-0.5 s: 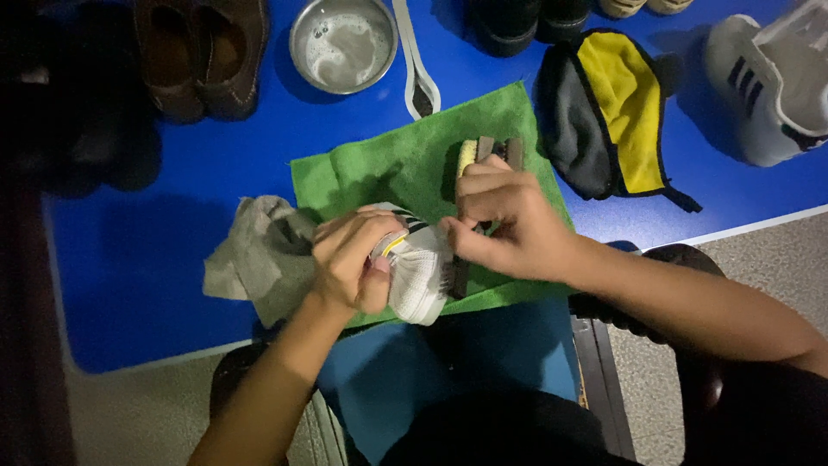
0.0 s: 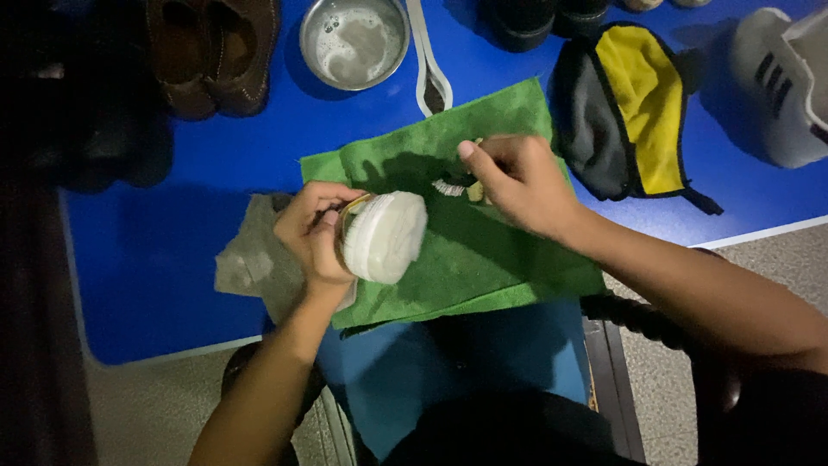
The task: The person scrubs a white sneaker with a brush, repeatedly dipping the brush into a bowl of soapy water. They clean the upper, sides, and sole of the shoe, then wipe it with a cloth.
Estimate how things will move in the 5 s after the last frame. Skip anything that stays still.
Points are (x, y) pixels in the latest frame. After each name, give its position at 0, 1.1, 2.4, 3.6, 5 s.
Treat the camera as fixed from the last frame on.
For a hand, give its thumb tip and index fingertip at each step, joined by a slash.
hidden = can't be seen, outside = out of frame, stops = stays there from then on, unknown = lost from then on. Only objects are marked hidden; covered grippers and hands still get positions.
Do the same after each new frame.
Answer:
white sneaker with black stripes: (383, 237) (428, 266) (402, 243) (396, 254) (352, 228)
thin black brush: (466, 181) (460, 191) (462, 217) (437, 236) (485, 157)
left hand: (339, 211)/(358, 202) (385, 172)/(408, 205) (350, 179)/(393, 173) (315, 183)/(345, 163) (240, 180)/(296, 174)
right hand: (467, 146)/(492, 186) (445, 181)/(465, 186) (433, 214)/(449, 216) (422, 239)/(441, 237) (467, 152)/(488, 158)

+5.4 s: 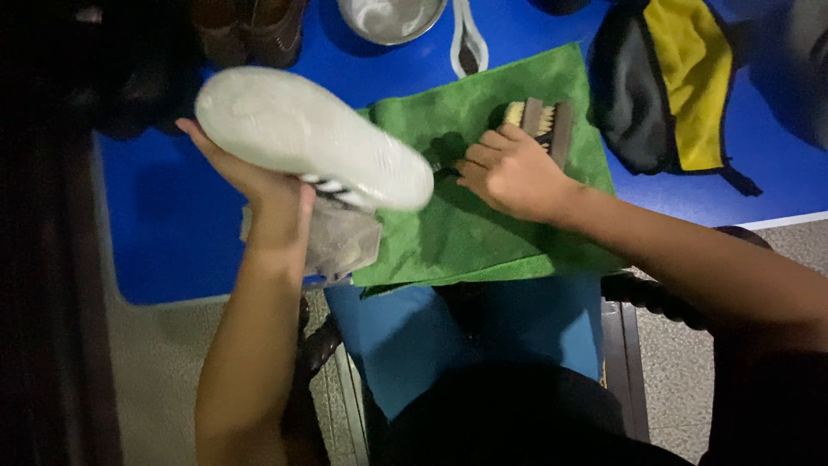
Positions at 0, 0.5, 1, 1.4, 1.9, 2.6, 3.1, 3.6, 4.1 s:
white sneaker with black stripes: (314, 140) (281, 131) (287, 133) (344, 167) (370, 181) (375, 179) (373, 176) (384, 180) (374, 177)
thin black brush: (461, 168) (488, 161) (488, 161) (488, 161) (488, 161) (488, 161) (488, 161) (488, 161) hidden
grey cloth: (323, 238) (324, 236) (395, 317) (628, 333) (523, 263) (514, 236) (529, 248) (532, 247) (506, 236)
left hand: (203, 117)/(254, 77) (164, 107)/(217, 62) (153, 121)/(213, 70) (191, 153)/(250, 99) (249, 152)/(286, 117) (245, 139)/(312, 164) (252, 140)/(313, 152) (266, 153)/(323, 154) (260, 135)/(316, 128)
right hand: (457, 174)/(475, 174) (366, 253)/(356, 213) (448, 266)/(430, 259) (623, 200)/(604, 185) (421, 226)/(430, 213) (492, 162)/(498, 150) (454, 229)/(456, 203) (441, 226)/(446, 209) (487, 177)/(493, 158)

